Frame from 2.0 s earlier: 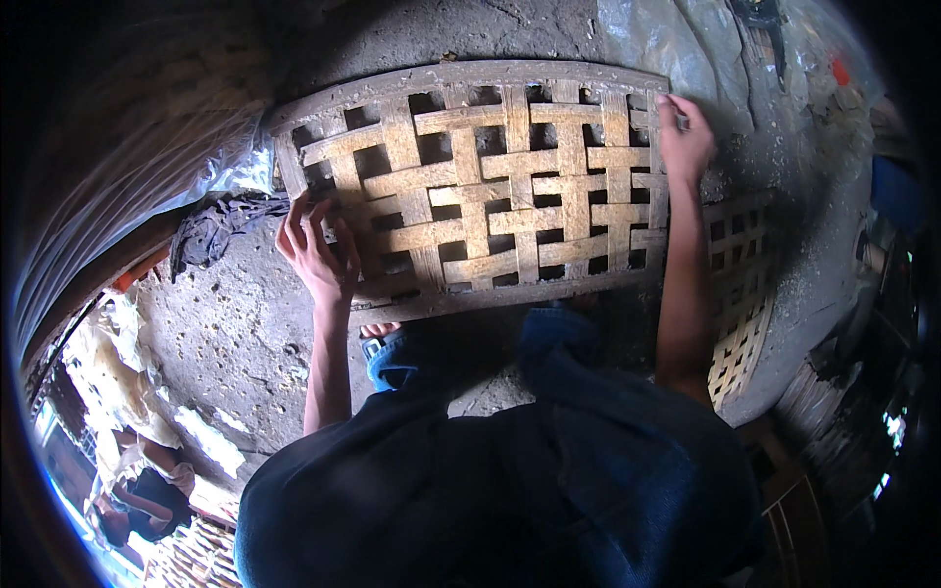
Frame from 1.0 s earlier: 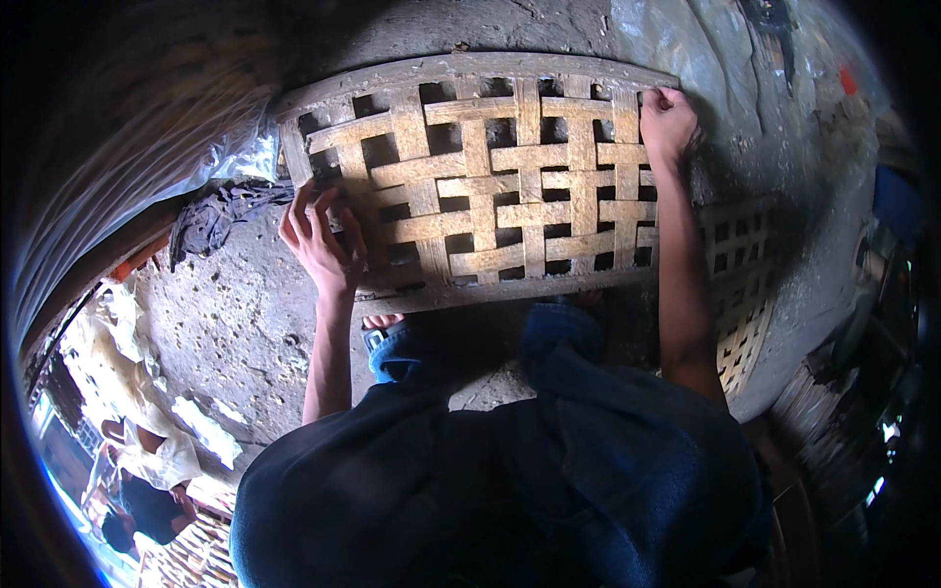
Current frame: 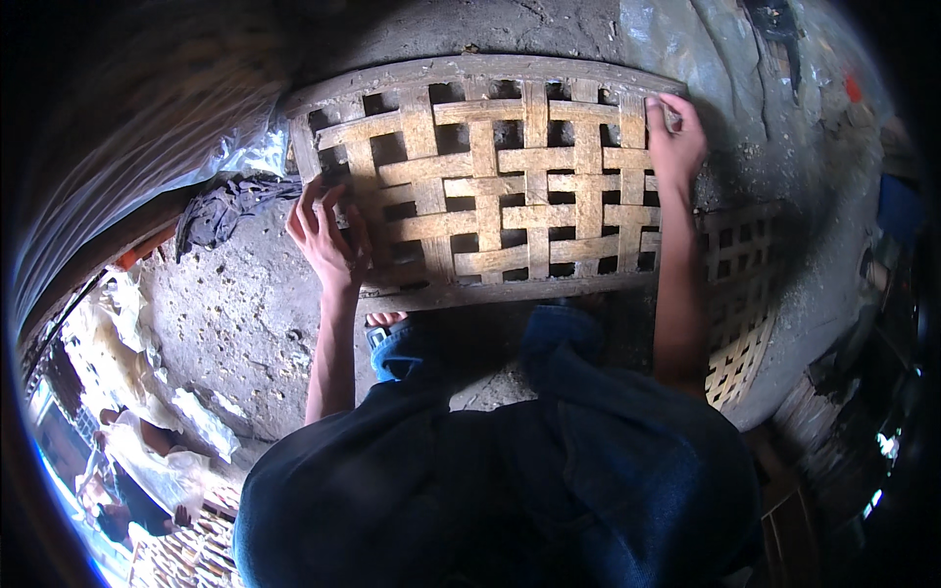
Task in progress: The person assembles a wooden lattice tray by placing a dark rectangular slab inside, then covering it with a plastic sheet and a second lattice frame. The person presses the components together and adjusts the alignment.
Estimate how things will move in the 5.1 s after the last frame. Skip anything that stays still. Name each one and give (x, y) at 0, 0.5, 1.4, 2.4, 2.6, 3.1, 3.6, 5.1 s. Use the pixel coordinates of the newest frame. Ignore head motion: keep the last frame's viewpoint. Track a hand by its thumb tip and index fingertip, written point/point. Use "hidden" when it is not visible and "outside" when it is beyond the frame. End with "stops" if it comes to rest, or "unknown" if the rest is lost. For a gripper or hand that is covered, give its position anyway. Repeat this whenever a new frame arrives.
right hand: (651, 102)/(661, 97) (619, 87)/(637, 90) (715, 94)/(710, 92) (697, 143)/(738, 132) (642, 115)/(652, 103) (572, 80)/(586, 78) (548, 74)/(559, 66) (470, 80)/(470, 82)

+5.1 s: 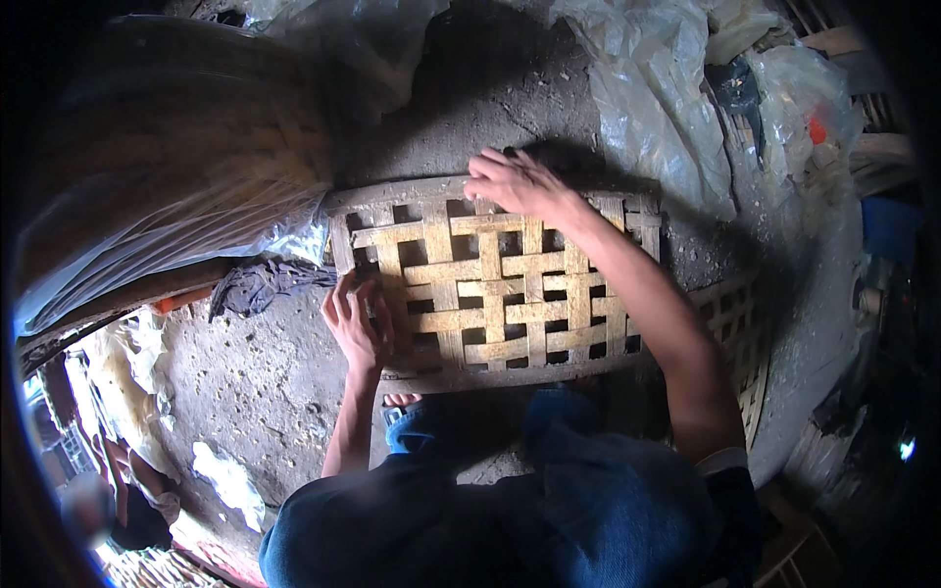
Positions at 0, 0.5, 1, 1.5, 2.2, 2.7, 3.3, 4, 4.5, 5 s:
black plastic sheet: (737, 91) (737, 91) (737, 91) (737, 91) (734, 93) (739, 92) (768, 100) (840, 70) outside hidden
left hand: (376, 302)/(368, 282) (379, 302)/(372, 281) (372, 301)/(366, 280) (363, 302)/(358, 288) (361, 307)/(357, 291) (369, 304)/(364, 285) (363, 314)/(360, 290) (351, 286)/(343, 259) (454, 175)/(422, 102) (477, 74)/outside
right hand: (479, 193)/(478, 195) (647, 193)/(651, 187) (688, 229)/(708, 203) (741, 183)/(738, 171) (738, 171)/(743, 157) (743, 169)/(748, 152) (783, 136)/(798, 128) unknown

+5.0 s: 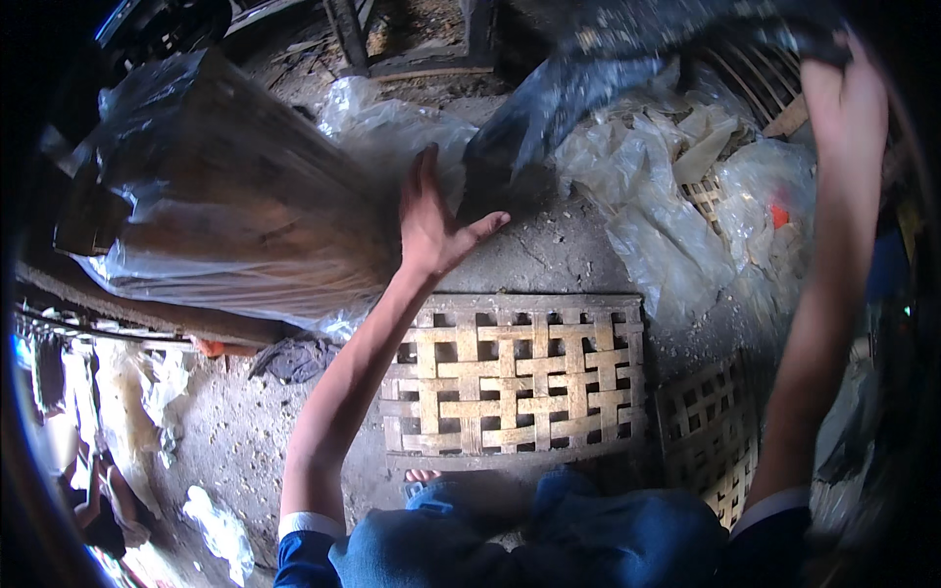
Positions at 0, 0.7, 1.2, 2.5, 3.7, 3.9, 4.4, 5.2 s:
black plastic sheet: (603, 66) (524, 344) (515, 401) (507, 370) stops
left hand: (501, 219)/(427, 143) (448, 410)/(464, 391) (432, 424)/(427, 408) (447, 399)/(450, 369) (364, 399)/(339, 369) (451, 397)/(437, 353) (379, 371)/(353, 338) (484, 355)/(478, 316)

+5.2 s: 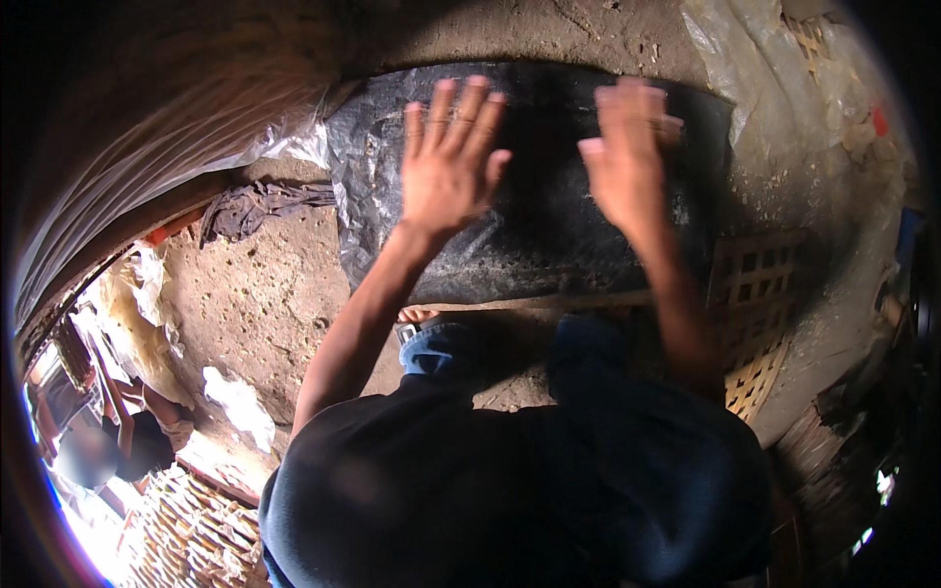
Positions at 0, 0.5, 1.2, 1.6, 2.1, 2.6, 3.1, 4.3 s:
woven bamboo lattice frame: (753, 320) (753, 320) (753, 320) (753, 320) (753, 320) (753, 320) (753, 320) (747, 341)
left hand: (505, 151)/(496, 96) (429, 155)/(405, 103) (445, 160)/(428, 102) (417, 196)/(393, 150) (527, 241)/(536, 196) (397, 203)/(365, 158) (322, 202)/(295, 175) (480, 161)/(472, 107)
right hand: (584, 142)/(604, 95) (708, 156)/(746, 136) (711, 193)/(742, 170) (648, 182)/(675, 151) (532, 232)/(536, 185) (637, 179)/(677, 139) (695, 190)/(723, 171) (692, 362)/(714, 356)

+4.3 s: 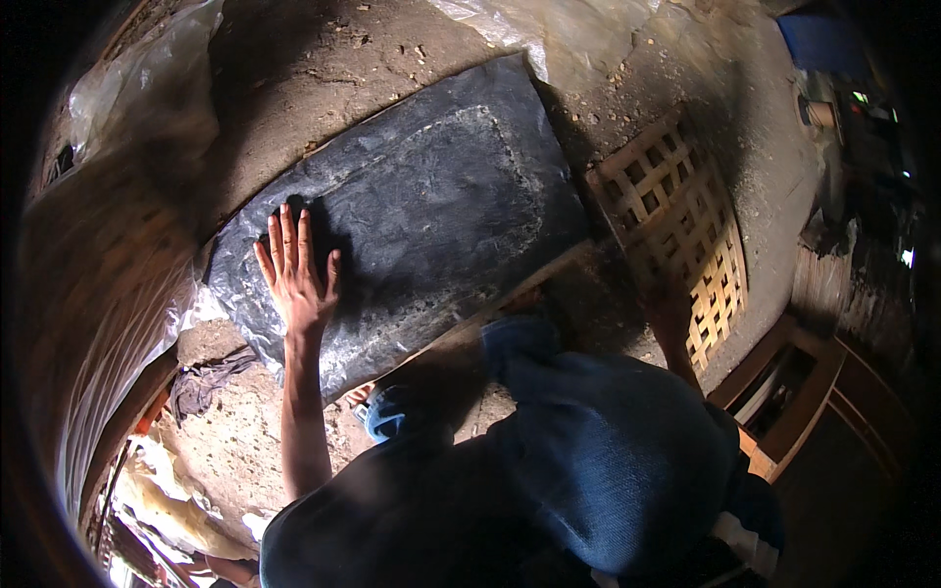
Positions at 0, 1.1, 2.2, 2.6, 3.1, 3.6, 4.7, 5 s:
woven bamboo lattice frame: (676, 243) (769, 228) (554, 69) (323, 276) (363, 274) (392, 248) (388, 245) (413, 232)
left hand: (331, 248)/(299, 209) (281, 286)/(255, 258) (221, 321)/(208, 270) (272, 367)/(283, 353) (309, 373)/(325, 376) (303, 372)/(291, 366) (300, 361)/(289, 355) (275, 346)/(242, 342)
right hand: (645, 291)/(663, 272) (816, 220)/(824, 215) unknown

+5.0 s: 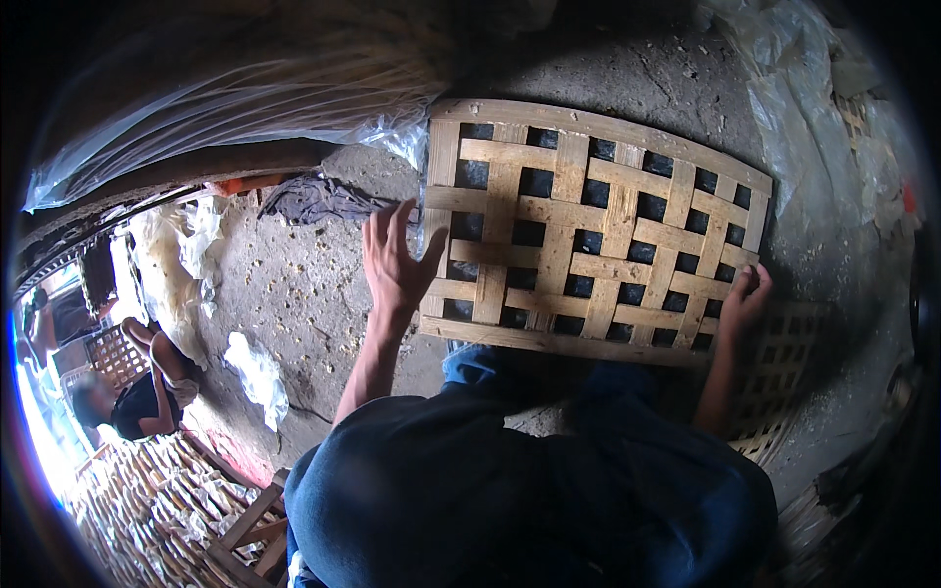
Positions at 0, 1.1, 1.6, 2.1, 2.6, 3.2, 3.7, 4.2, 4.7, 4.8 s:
left hand: (440, 228)/(415, 199) (464, 86)/(461, 68) (467, 88)/(463, 74) (493, 138)/(481, 96) (576, 172)/(569, 106) (544, 101)/(513, 60) (578, 144)/(572, 88) (542, 206)/(546, 162) (571, 253)/(578, 209) (573, 255)/(579, 211)
right hand: (747, 269)/(755, 266) (746, 270)/(755, 266) (745, 270)/(754, 265) (607, 210)/(631, 155) (637, 195)/(664, 141) (697, 184)/(728, 156) (699, 169)/(724, 144) (625, 158)/(651, 155) (631, 147)/(648, 158) (637, 148)/(651, 157)

